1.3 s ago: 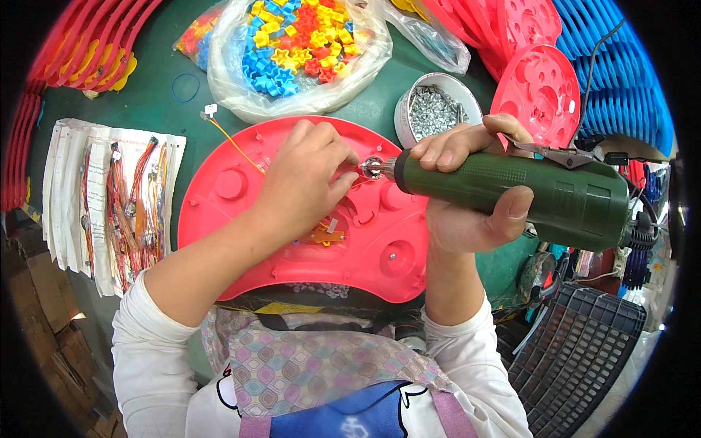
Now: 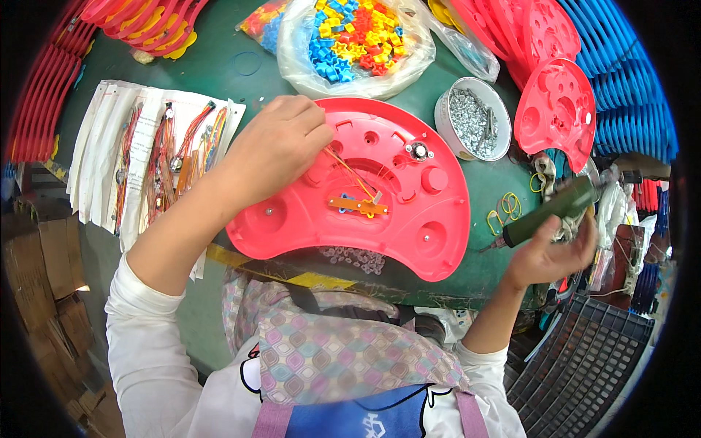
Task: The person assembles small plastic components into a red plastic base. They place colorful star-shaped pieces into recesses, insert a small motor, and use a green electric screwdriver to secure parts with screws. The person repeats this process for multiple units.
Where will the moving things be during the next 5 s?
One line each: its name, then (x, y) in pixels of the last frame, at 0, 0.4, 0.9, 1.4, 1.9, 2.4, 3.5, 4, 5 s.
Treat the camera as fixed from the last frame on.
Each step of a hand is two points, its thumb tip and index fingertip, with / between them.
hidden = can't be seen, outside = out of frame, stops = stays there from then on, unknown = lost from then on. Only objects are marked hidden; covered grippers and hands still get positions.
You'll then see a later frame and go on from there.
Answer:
green electric screwdriver: (548, 214) (547, 197) stops
clear bag of flower pieces: (464, 44) (464, 44) (464, 44) (464, 44) (464, 44) (464, 44) (464, 44) (464, 44) outside
left hand: (311, 146)/(318, 139) (344, 178)/(333, 191) (338, 160)/(336, 159) (320, 156)/(320, 141) (325, 168)/(330, 154) (354, 157)/(357, 145) (240, 187)/(241, 164) unknown
right hand: (546, 214)/(578, 215) (364, 187)/(361, 178) (359, 160)/(348, 147) (351, 155)/(345, 143) (379, 144)/(375, 133) (400, 155)/(389, 141) (412, 168)/(411, 146) (464, 53)/(464, 45) (426, 31)/(461, 5)

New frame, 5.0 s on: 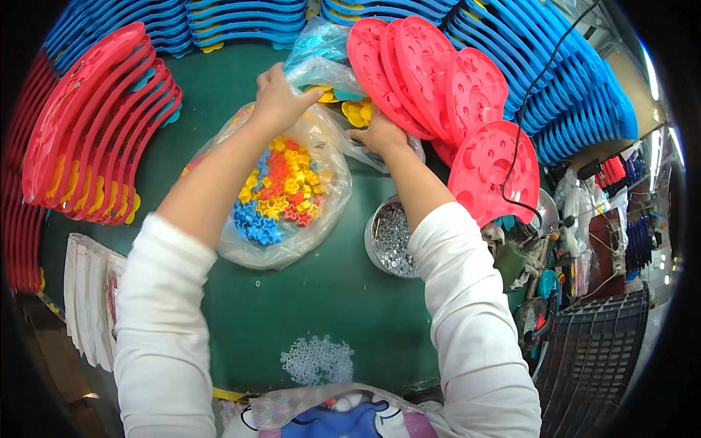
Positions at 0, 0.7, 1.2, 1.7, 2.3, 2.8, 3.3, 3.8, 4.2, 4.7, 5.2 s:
empty red plastic base: (494, 172) (494, 172) (494, 172) (494, 172) (494, 172) (466, 215) (303, 351) (306, 330) (298, 320) (299, 314) (302, 295)
yellow plastic flower: (357, 112) (349, 166) (336, 247) (239, 383) (254, 412) (254, 412) hidden hidden hidden hidden hidden
blue plastic flower: hidden (361, 129) (345, 167) (331, 184) (401, 391) (401, 391) (401, 391) hidden hidden hidden hidden
clear bag of flower pieces: (334, 88) (343, 94) (377, 160) stops
left hand: (314, 98)/(278, 64) (307, 97)/(299, 68) (345, 217)/(346, 195) (229, 356)/(234, 341) (221, 348)/(221, 335) (290, 344)/(290, 307) (173, 346)/(183, 310) (212, 352)/(195, 320) (226, 350)/(201, 321) (230, 336)/(203, 313) (236, 319)/(208, 304)
right hand: (349, 132)/(378, 88) (363, 143)/(367, 112) (352, 228)/(349, 208) (341, 184)/(330, 166) (408, 239)/(431, 217) (374, 268)/(379, 264) (393, 300)/(419, 248) (385, 311)/(387, 281) (376, 304)/(384, 277) (388, 313)/(392, 289) (389, 299)/(397, 271)

